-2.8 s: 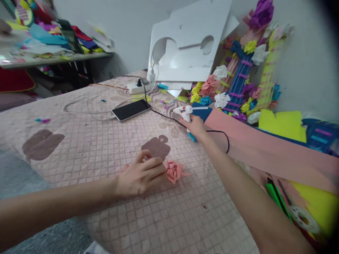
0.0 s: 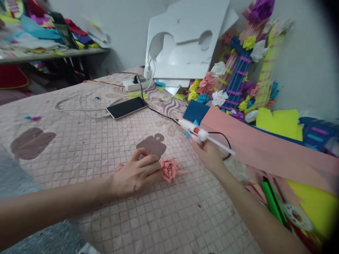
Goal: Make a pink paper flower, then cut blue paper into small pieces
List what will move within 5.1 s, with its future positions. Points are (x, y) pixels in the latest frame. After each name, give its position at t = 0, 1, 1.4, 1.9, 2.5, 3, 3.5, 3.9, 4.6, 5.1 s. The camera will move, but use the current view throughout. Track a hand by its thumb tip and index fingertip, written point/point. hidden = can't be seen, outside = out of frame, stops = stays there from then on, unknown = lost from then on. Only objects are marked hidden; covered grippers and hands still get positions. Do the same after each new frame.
white hot glue gun: (193, 130) (179, 110) stops
left hand: (159, 173)/(162, 175) (160, 174)/(163, 175) (161, 175)/(161, 176) (164, 177)/(161, 173) (165, 173)/(168, 159) (165, 173)/(167, 157) (158, 162)/(161, 151) (165, 177)/(167, 154) (165, 174)/(168, 155) (164, 173)/(167, 156)
right hand: (192, 139)/(192, 139) (186, 129)/(191, 116) (170, 183)/(174, 156) (170, 178)/(174, 156) (170, 177)/(172, 156) stops

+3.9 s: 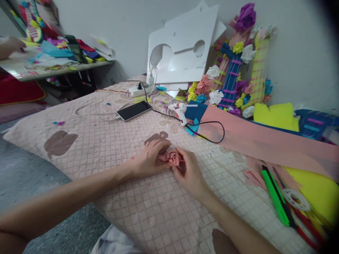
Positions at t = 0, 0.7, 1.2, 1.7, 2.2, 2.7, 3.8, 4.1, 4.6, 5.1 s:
left hand: (171, 167)/(171, 146) (170, 164)/(172, 148) (169, 164)/(172, 149) (169, 163)/(171, 148) (171, 165)/(172, 148) (141, 118)/(140, 106) (170, 163)/(175, 143) stops

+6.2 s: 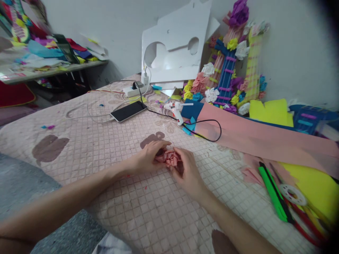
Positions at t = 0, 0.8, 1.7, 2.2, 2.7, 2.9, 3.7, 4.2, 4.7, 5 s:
left hand: (166, 165)/(171, 146) (166, 163)/(171, 147) (167, 163)/(171, 148) (167, 162)/(171, 147) (167, 163)/(170, 147) (167, 162)/(170, 147) (167, 163)/(170, 146) (164, 164)/(170, 146) (158, 155)/(165, 147) (155, 155)/(164, 151)
right hand: (174, 167)/(174, 149) (174, 167)/(174, 149) (174, 166)/(174, 149) (174, 166)/(173, 149) (175, 168)/(178, 151) (176, 168)/(177, 155) (175, 167)/(179, 149) (175, 168)/(178, 149) (192, 153)/(188, 147) (199, 161)/(196, 153)

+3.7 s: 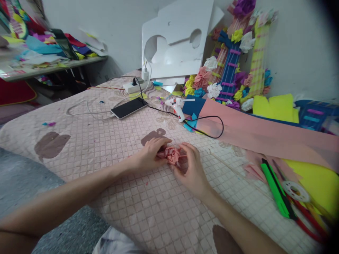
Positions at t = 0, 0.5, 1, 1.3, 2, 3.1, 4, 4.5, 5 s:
white hot glue gun: (176, 105) (176, 105) (176, 105) (176, 105) (176, 105) (176, 105) (174, 104) (212, 107) (221, 160)
left hand: (168, 159)/(171, 143) (165, 161)/(171, 143) (159, 152)/(166, 144) (156, 152)/(165, 147) (159, 154)/(167, 151) (153, 144)/(162, 138) (154, 142)/(160, 135) (156, 143)/(157, 144) (159, 145)/(163, 145)
right hand: (176, 164)/(180, 145) (176, 165)/(179, 145) (193, 149)/(189, 144) (200, 158)/(197, 150) (231, 162)/(229, 162) (192, 163)/(189, 165) (173, 111)/(176, 112) (202, 120)/(203, 128) (215, 170)/(216, 175)

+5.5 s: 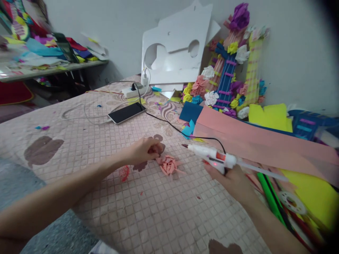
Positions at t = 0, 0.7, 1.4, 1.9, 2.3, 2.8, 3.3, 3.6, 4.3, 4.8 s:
white hot glue gun: (213, 156) (171, 110) stops
thin wooden stick: hidden hidden (224, 171) (193, 170) (176, 175) (185, 175) (182, 175) (181, 178) (177, 178) (175, 179)
left hand: (157, 155)/(161, 154) (156, 153)/(159, 154) (157, 158)/(159, 155) (159, 151)/(161, 149) (162, 154)/(166, 148) (171, 176)/(171, 165) (165, 175)/(174, 173) (171, 179)/(177, 176) (168, 177)/(173, 178) (165, 177)/(171, 177)
right hand: (207, 165)/(207, 167) (170, 118)/(171, 113) (229, 175)/(230, 175) (196, 178)/(196, 175) (179, 181)/(178, 177) (195, 177)/(190, 176) (192, 179)/(188, 177) (190, 181)/(185, 179) (185, 182)/(181, 182) (182, 182)/(179, 182)

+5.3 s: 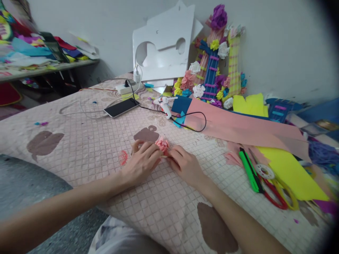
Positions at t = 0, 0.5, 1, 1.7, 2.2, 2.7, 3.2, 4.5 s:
left hand: (159, 157)/(163, 157) (159, 158)/(161, 158) (157, 157)/(161, 158) (156, 156)/(159, 156) (154, 155)/(158, 157) (155, 154)/(156, 156) (156, 153)/(156, 153) (156, 154)/(155, 157)
right hand: (169, 159)/(166, 157) (164, 161)/(163, 156) (164, 158)/(164, 158) (163, 158)/(162, 157) (162, 157)/(161, 155) (164, 156)/(161, 155) (167, 154)/(168, 155) (161, 156)/(162, 156)

